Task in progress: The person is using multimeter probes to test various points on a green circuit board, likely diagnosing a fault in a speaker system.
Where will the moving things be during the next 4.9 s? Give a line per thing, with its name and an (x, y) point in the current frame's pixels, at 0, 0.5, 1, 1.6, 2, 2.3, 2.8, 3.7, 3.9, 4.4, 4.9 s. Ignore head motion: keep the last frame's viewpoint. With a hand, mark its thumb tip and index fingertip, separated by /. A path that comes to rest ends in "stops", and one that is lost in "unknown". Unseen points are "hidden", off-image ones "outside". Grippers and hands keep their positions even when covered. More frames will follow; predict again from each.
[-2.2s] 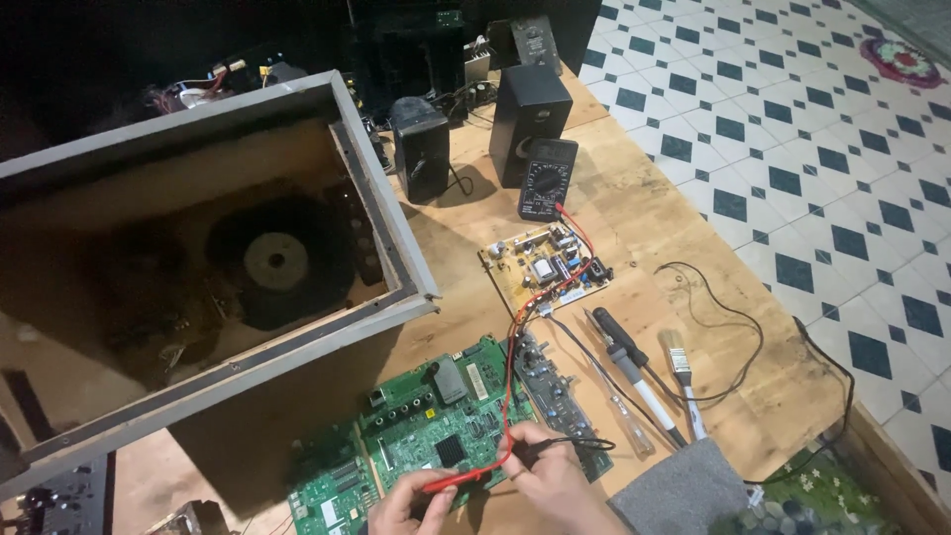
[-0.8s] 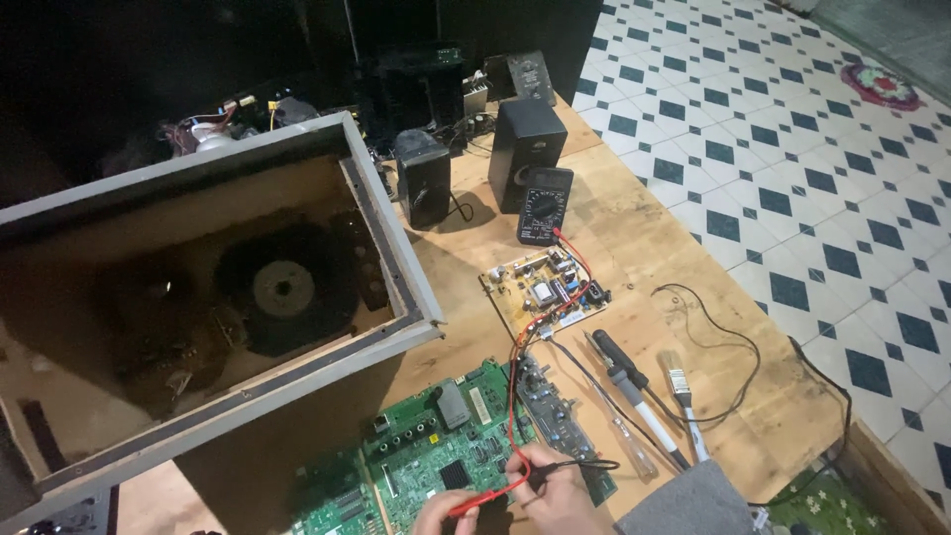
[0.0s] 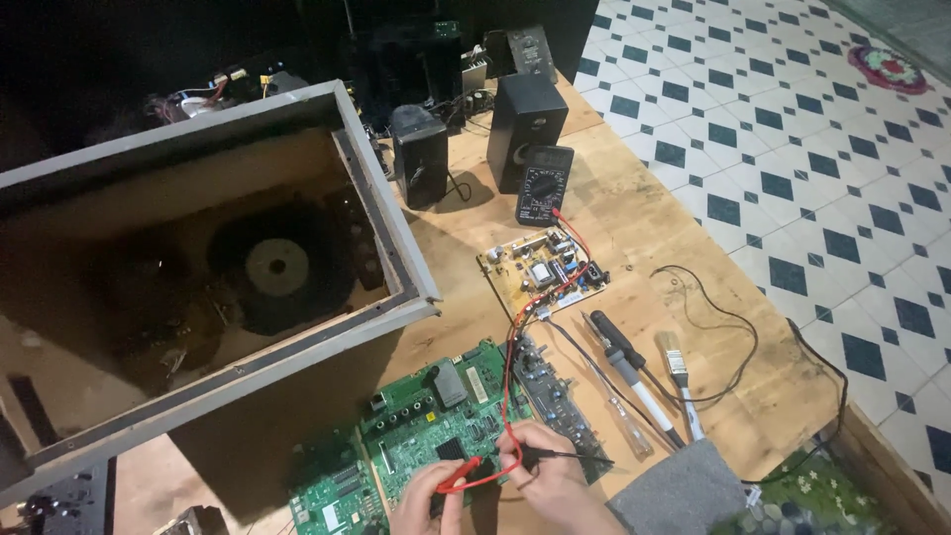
red multimeter probe: (458, 476) (467, 475) (468, 474) (473, 472) (474, 472) (479, 470) (494, 464) (492, 464) (494, 460) (495, 457) (486, 439)
black multimeter probe: (541, 453) (548, 450) (548, 451) (550, 442) stops
left hand: (460, 475)/(457, 466) (467, 474)/(471, 467) (468, 473)/(471, 467) (471, 478)/(475, 469) (472, 474)/(475, 469) (479, 474)/(484, 465) (495, 470)/(500, 457) (493, 470)/(499, 456) (491, 471)/(494, 459) (489, 470)/(494, 454) (484, 445)/(487, 420)
right hand: (509, 452)/(504, 457) (511, 455)/(506, 453) (517, 456)/(507, 455) (520, 447)/(513, 448) (525, 446)/(514, 447) (526, 442)/(518, 443) (528, 441)/(518, 441) (525, 444)/(516, 443) (528, 437)/(520, 438) (525, 441)/(520, 444) (546, 456)/(523, 449)

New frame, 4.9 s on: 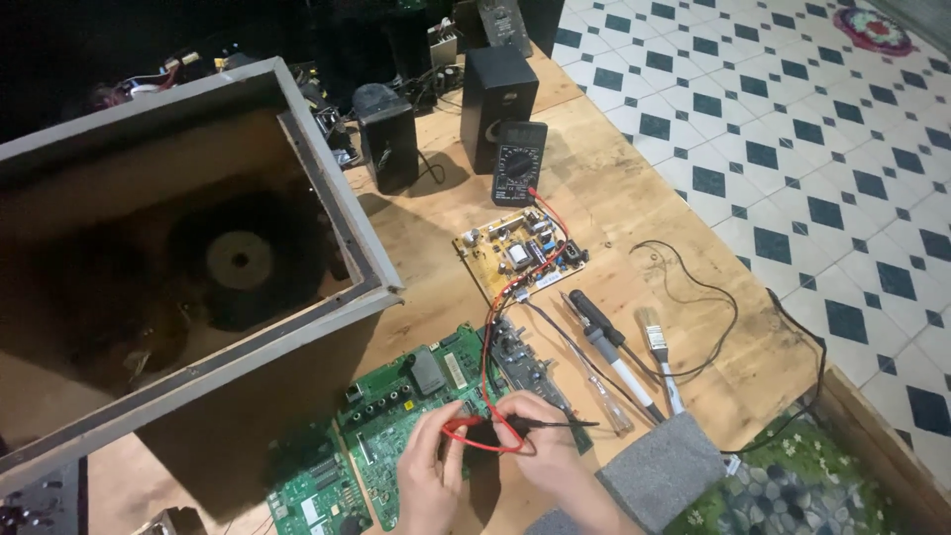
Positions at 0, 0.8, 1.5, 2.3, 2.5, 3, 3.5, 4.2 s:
red multimeter probe: (461, 425) (466, 446) (468, 449) (457, 444) (459, 445) (461, 446) (436, 434) (447, 440)
left hand: (459, 431)/(462, 405) (469, 452)/(465, 432) (473, 450)/(473, 434) (461, 446)/(460, 432) (464, 449)/(460, 432) (466, 450)/(466, 434) (433, 446)/(429, 430) (448, 443)/(445, 430)
right hand: (524, 438)/(500, 432) (507, 427)/(500, 419) (506, 424)/(500, 422) (503, 432)/(495, 429) (499, 431)/(497, 430) (503, 434)/(498, 433) (501, 421)/(498, 415) (496, 434)/(497, 437)

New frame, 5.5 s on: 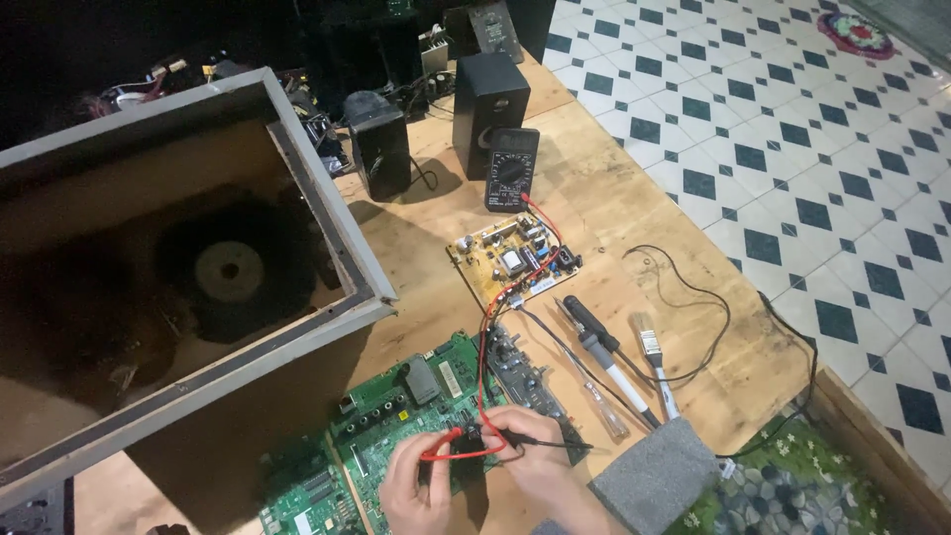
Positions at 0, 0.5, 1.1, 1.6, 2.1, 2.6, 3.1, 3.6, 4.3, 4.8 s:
red multimeter probe: (441, 443) (427, 441) (436, 443) (443, 443) (443, 443) (441, 442) (405, 432) (412, 438) (423, 443) (437, 440)
left hand: (443, 445)/(445, 439) (427, 450)/(423, 441) (435, 445)/(438, 430) (446, 447)/(445, 426) (446, 446)/(446, 427) (443, 445)/(441, 426) (400, 436)/(399, 420) (407, 444)/(408, 426) (419, 449)/(418, 433) (435, 446)/(435, 435)
right hand: (505, 442)/(485, 439) (482, 435)/(481, 433) (477, 441)/(471, 437) (484, 440)/(478, 438) (480, 440)/(478, 442) (481, 436)/(477, 436) (476, 435)/(475, 432) (472, 442)/(465, 437) (484, 435)/(478, 428) (487, 432)/(481, 426)

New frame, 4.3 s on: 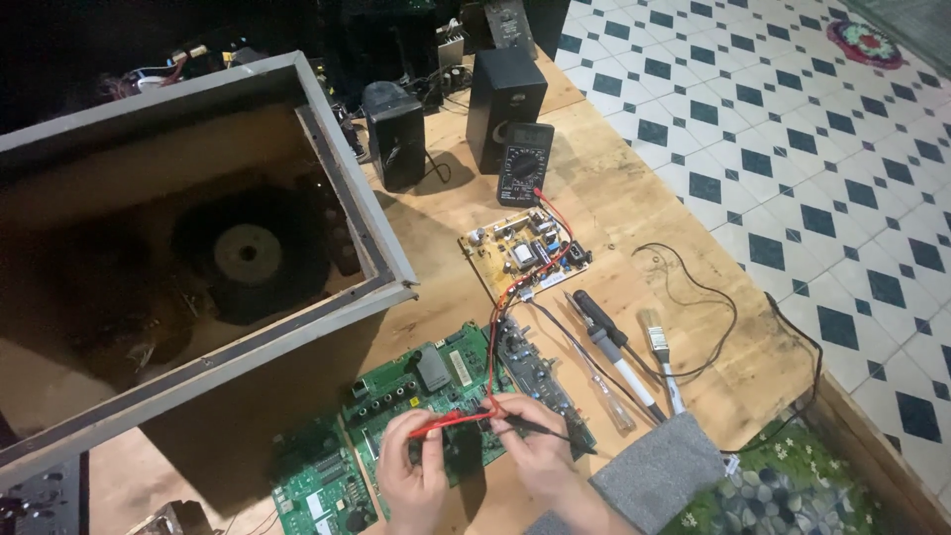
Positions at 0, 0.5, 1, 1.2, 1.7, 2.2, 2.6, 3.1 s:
red multimeter probe: (435, 425) (449, 423) (447, 428) (447, 428) (461, 423) (476, 420) (466, 411) (469, 410)
black multimeter probe: (520, 424) (524, 421) (533, 413) (533, 413) (543, 407) stops
left hand: (432, 431)/(431, 415) (447, 428)/(447, 418) (448, 432)/(443, 422) (448, 432)/(445, 422) (463, 430)/(461, 419) (477, 426)/(476, 419) stops
right hand: (495, 419)/(489, 413) (499, 417)/(492, 411) (508, 415)/(508, 405) (507, 417)/(505, 409) (517, 403)/(515, 399) stops

